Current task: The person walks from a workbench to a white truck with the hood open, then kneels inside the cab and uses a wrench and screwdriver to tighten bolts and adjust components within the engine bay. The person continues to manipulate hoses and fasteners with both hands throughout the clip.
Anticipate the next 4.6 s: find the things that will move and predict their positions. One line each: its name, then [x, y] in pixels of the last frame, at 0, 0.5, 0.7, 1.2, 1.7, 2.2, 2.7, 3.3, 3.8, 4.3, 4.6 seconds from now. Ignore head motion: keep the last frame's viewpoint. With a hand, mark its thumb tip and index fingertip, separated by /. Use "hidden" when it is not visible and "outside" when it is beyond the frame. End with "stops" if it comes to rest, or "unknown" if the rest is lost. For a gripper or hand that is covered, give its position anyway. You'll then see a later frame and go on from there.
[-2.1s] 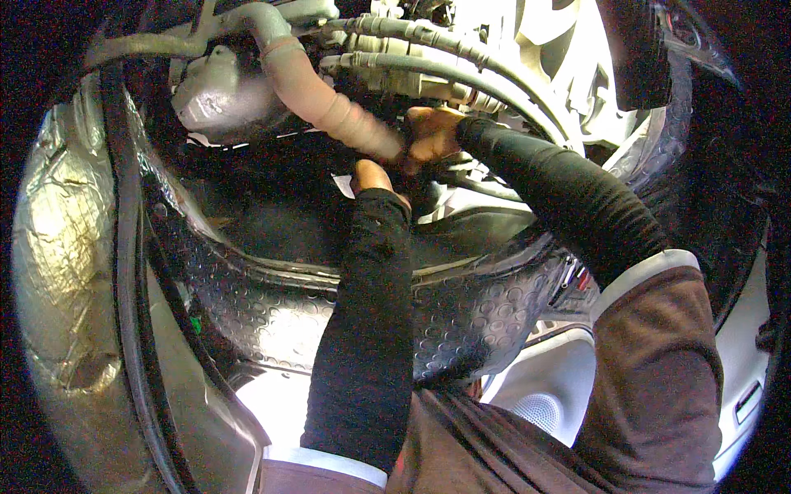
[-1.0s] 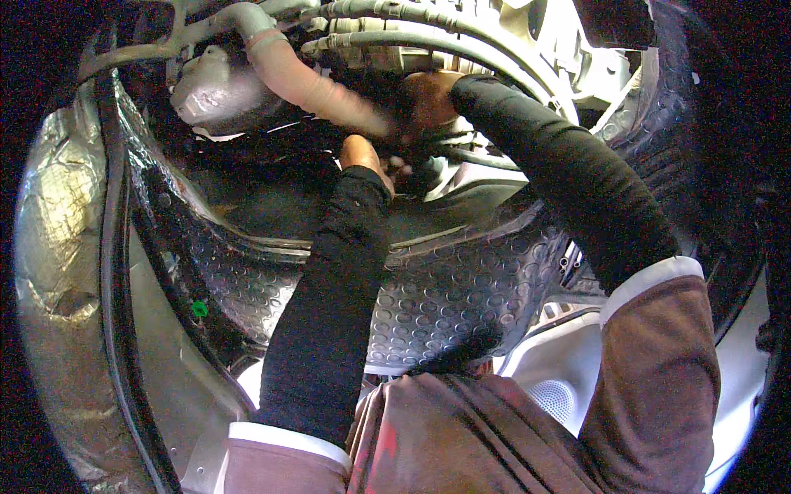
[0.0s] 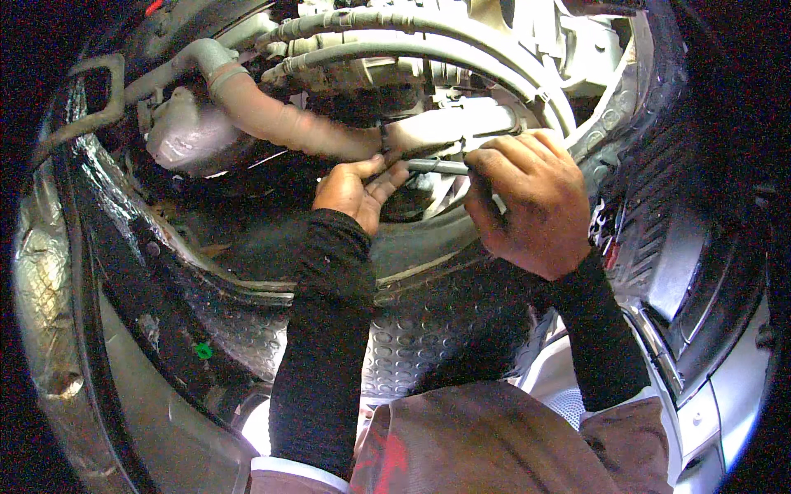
small metal wrench: [602, 232] [602, 232] [602, 232] [602, 232] [602, 232] [602, 232] [576, 221] [595, 228] [429, 136] [404, 126] [406, 130]
left hand: [377, 156]/[383, 152] [382, 145]/[374, 129] [371, 124]/[365, 110] [372, 117]/[369, 104] [362, 121]/[357, 104] [345, 126]/[355, 121] [349, 123]/[337, 104] [376, 120]/[359, 101] [379, 114]/[373, 95] [373, 113]/[366, 100] [372, 112]/[368, 102]
right hand: [485, 186]/[479, 164] [484, 165]/[492, 153] [476, 166]/[497, 160] [490, 167]/[510, 175] [470, 171]/[478, 160] [592, 248]/[600, 232] [563, 233]/[572, 224] [589, 234]/[606, 221] [424, 148]/[422, 133] [416, 138]/[405, 124] [418, 146]/[407, 134]

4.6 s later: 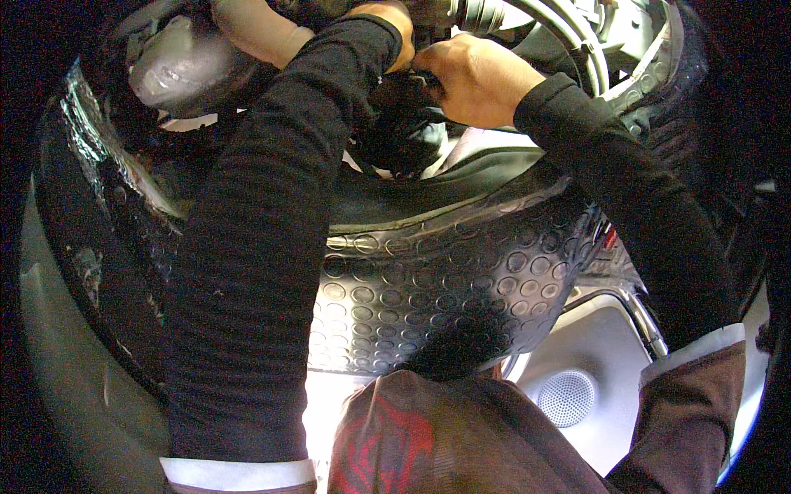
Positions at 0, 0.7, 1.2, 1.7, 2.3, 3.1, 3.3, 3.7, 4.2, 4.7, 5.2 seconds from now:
left hand: [388, 56]/[382, 48] [373, 74]/[373, 66] [392, 83]/[392, 65] [401, 81]/[401, 74] [402, 71]/[400, 70] [382, 101]/[381, 108] [391, 93]/[393, 92] [397, 116]/[384, 116] [408, 111]/[388, 110] [412, 112]/[392, 114] [425, 110]/[404, 107]
right hand: [440, 89]/[427, 78] [436, 81]/[430, 71] [419, 88]/[423, 87] [421, 83]/[430, 86] [419, 83]/[428, 84] [415, 87]/[395, 62] [416, 88]/[395, 72] [413, 76]/[412, 71] [436, 76]/[428, 70] [429, 78]/[422, 73] [418, 81]/[411, 58]

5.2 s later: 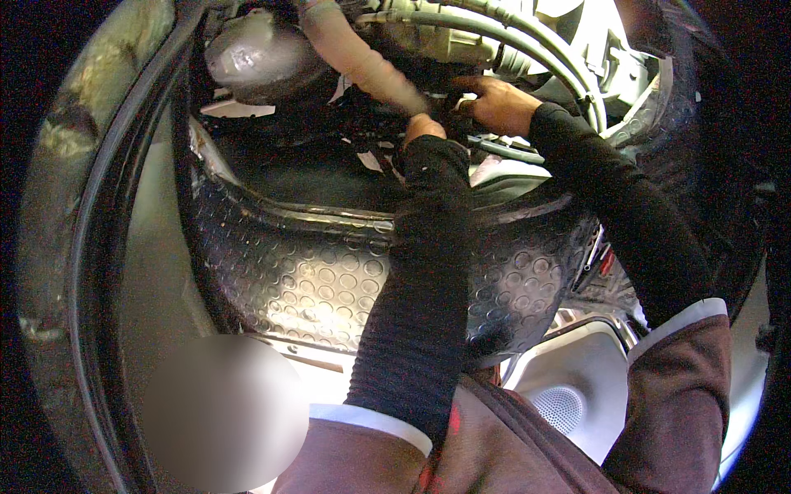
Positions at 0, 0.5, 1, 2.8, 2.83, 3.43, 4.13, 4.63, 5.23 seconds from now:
left hand: [449, 135]/[431, 131] [446, 120]/[428, 115] [443, 132]/[426, 124] [435, 117]/[438, 111] [436, 117]/[438, 111] [439, 107]/[441, 99] [433, 99]/[436, 108] [437, 149]/[416, 144] [430, 124]/[427, 132]
right hand: [451, 110]/[446, 90] [448, 110]/[449, 91] [450, 109]/[442, 87] [457, 132]/[452, 116] [457, 134]/[452, 119] [467, 139]/[458, 125] [443, 117]/[446, 89] [452, 113]/[458, 111] [453, 115]/[434, 96]

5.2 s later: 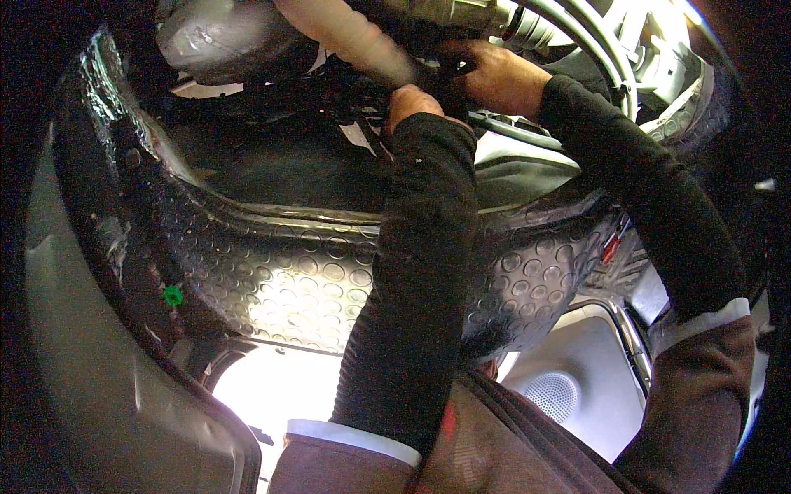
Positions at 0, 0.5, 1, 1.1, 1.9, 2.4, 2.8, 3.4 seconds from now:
left hand: [431, 96]/[427, 104] [432, 106]/[421, 99] [418, 104]/[414, 97] [416, 96]/[416, 91] [437, 84]/[431, 77] [443, 75]/[432, 70] [439, 101]/[428, 90] [428, 82]/[417, 86]
right hand: [458, 88]/[436, 65] [450, 91]/[436, 58] [460, 82]/[457, 79] [457, 82]/[454, 79] [472, 84]/[461, 81] [456, 94]/[458, 76] [451, 97]/[458, 83] [444, 103]/[457, 80]

